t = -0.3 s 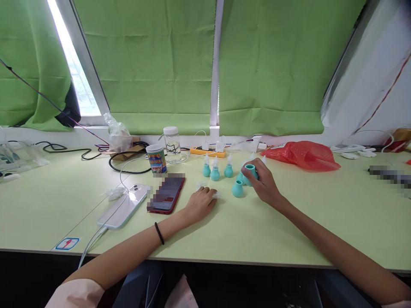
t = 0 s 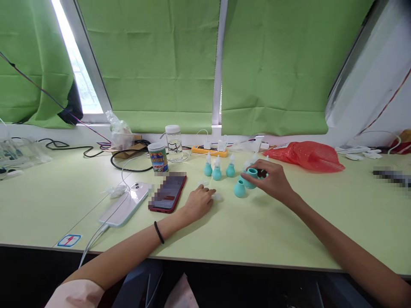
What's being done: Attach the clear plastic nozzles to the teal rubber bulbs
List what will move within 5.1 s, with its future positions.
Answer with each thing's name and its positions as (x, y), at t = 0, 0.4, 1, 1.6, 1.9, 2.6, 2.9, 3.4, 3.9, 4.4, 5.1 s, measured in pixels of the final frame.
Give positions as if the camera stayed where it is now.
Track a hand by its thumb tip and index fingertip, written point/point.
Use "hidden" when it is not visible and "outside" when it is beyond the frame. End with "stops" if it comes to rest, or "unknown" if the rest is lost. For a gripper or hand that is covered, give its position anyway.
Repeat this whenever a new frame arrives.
teal rubber bulb: (250, 179) (253, 189) stops
teal rubber bulb: (245, 177) (245, 177) (245, 178) (244, 154) (241, 195) (236, 217) (238, 211) (238, 214) (237, 215) (237, 214) (241, 209)
clear plastic nozzle: (248, 167) (248, 167) (248, 166) (255, 140) (241, 172) (219, 204) (227, 196) (225, 197) (226, 196) (224, 195) (231, 191)
left hand: (211, 199)/(215, 194) (210, 199)/(211, 191) (211, 197)/(213, 191) (210, 195)/(210, 192) (210, 194)/(210, 189) (219, 189)/(212, 208) (215, 190)/(211, 191) (214, 191)/(215, 191) (224, 199)/(225, 201) (221, 203)/(223, 201) (217, 189)/(216, 193)
right hand: (244, 175)/(248, 174) (248, 186)/(250, 185) (248, 168)/(250, 165) (250, 145)/(253, 145) (239, 178)/(236, 180) (221, 213)/(223, 212) (227, 197)/(229, 205) (227, 197)/(219, 196) (228, 194)/(219, 189) (227, 192)/(219, 189) (231, 193)/(231, 192)

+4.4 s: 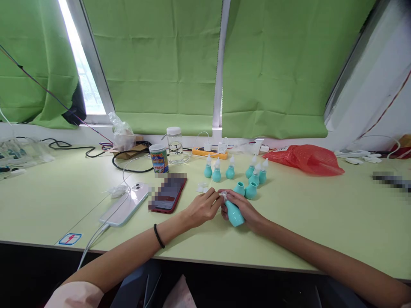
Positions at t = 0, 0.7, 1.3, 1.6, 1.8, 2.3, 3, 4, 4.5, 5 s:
teal rubber bulb: (235, 215) (239, 210) (232, 211) (231, 213) (232, 213) (246, 193) (236, 200) (237, 196) stops
teal rubber bulb: (254, 179) (254, 179) (254, 179) (254, 179) (254, 179) (254, 179) (254, 179) (264, 154) (235, 219) (240, 217)
clear plastic nozzle: (223, 196) (229, 192) (221, 206) (219, 210) (219, 210) (229, 220) hidden hidden hidden hidden
clear plastic nozzle: (257, 169) (257, 169) (257, 169) (257, 169) (257, 169) (257, 169) (257, 169) (272, 160) (226, 213) (231, 212)
left hand: (220, 204)/(222, 202) (216, 191)/(215, 194) (221, 198)/(214, 207) (225, 202)/(214, 214) (221, 197)/(208, 209) (234, 226)/(224, 216) (213, 199)/(219, 189) (221, 200)/(222, 189) (231, 217)/(221, 219) (228, 203)/(223, 217)
right hand: (226, 194)/(219, 190) (230, 195)/(230, 193) (222, 211)/(222, 200) (220, 218)/(222, 201) (222, 222)/(221, 202) (245, 189)/(246, 185) (239, 199)/(240, 199) (267, 162)/(268, 156) (225, 217)/(229, 218) (229, 218)/(228, 218)

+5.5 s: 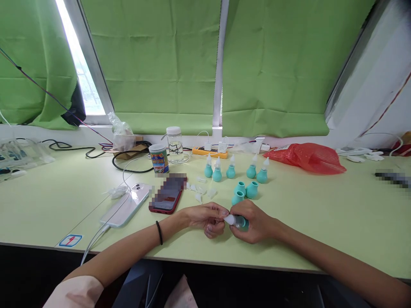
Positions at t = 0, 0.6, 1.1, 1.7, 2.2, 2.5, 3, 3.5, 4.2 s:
teal rubber bulb: (243, 223) (243, 225) (241, 218) (246, 232) (242, 230) (242, 232) (241, 232) (241, 230) (238, 228)
clear plastic nozzle: (232, 220) (236, 225) (235, 210) (234, 206) stops
left hand: (228, 215)/(220, 221) (214, 195)/(207, 195) (227, 221)/(232, 204) (226, 214)/(231, 212) (228, 210)/(231, 210) (233, 214)/(229, 209) (231, 211)/(230, 212) (230, 212)/(230, 213) (229, 209)/(233, 208)
right hand: (235, 226)/(239, 227) (234, 230)/(235, 225) (230, 229)/(231, 216) (244, 227)/(231, 209) (238, 227)/(232, 207) (237, 228)/(231, 207) (236, 228)/(231, 210) (235, 225)/(230, 207) (234, 219)/(231, 204)

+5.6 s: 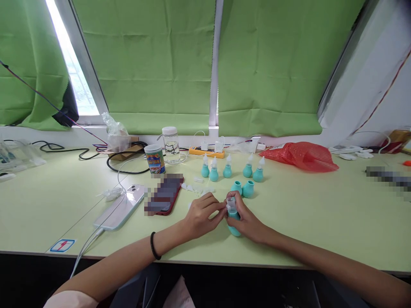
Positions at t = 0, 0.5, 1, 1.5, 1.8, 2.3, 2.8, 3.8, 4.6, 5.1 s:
teal rubber bulb: (234, 227) (234, 223) (234, 227) (234, 227) (234, 227) (235, 223) (228, 225) (228, 224) (228, 227) (269, 177)
clear plastic nozzle: (231, 204) (231, 207) (231, 206) (232, 205) (232, 204) (235, 202) (217, 217) (218, 217) (217, 205) hidden
left hand: (225, 210)/(228, 209) (225, 211)/(226, 213) (224, 212)/(225, 214) (225, 214)/(228, 212) (226, 214)/(227, 214) (214, 197)/(214, 199) (206, 192)/(210, 191) (224, 208)/(212, 219) (219, 197)/(212, 209) (213, 201)/(216, 198)
right hand: (230, 219)/(227, 203) (229, 219)/(227, 205) (230, 217)/(227, 204) (231, 219)/(228, 203) (229, 218)/(227, 203) (231, 216)/(230, 202) (220, 229)/(222, 227) (222, 227)/(217, 228) (223, 230)/(223, 231) (264, 171)/(261, 177)

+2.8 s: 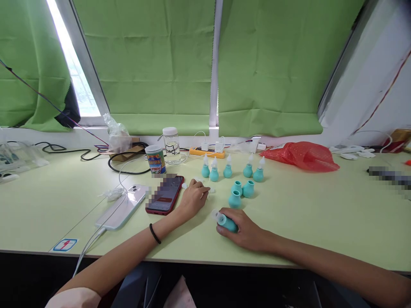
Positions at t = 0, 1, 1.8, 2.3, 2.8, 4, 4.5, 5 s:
teal rubber bulb: (229, 224) (228, 223) (228, 226) (269, 177) (265, 189) (246, 197) stops
clear plastic nozzle: (218, 216) (218, 217) (217, 204) hidden hidden hidden hidden hidden
left hand: (207, 192)/(210, 191) (225, 208)/(213, 219) (220, 197)/(212, 209) (213, 201)/(216, 198) (218, 205)/(222, 195) (219, 209)/(223, 201) stops
right hand: (221, 228)/(222, 226) (222, 226)/(217, 227) (223, 229)/(223, 231) (264, 171)/(261, 177) (260, 189)/(261, 187) (249, 195)/(246, 190) (252, 186)/(252, 181) (252, 184)/(250, 183)

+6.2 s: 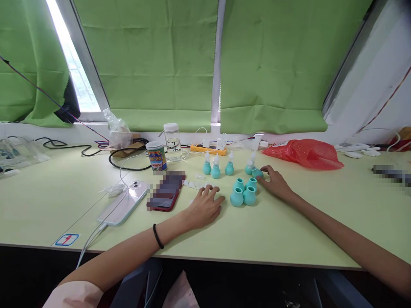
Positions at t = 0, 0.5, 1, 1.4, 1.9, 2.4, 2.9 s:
teal rubber bulb: (258, 173) (269, 171) (246, 195) (248, 197) (241, 205) stops
clear plastic nozzle: (255, 163) (247, 166) (223, 199) (230, 188) (222, 201) stops
left hand: (220, 207)/(224, 200) (218, 194)/(220, 188) (224, 203)/(216, 208) (212, 192)/(204, 193) (224, 205)/(221, 197) (230, 210)/(221, 213) (230, 209)/(216, 213)
right hand: (258, 178)/(260, 171) (263, 179)/(268, 166) (238, 201)/(239, 190) (238, 197)/(242, 190) (231, 209)/(234, 199) (234, 212)/(237, 202) (234, 212)/(239, 207)

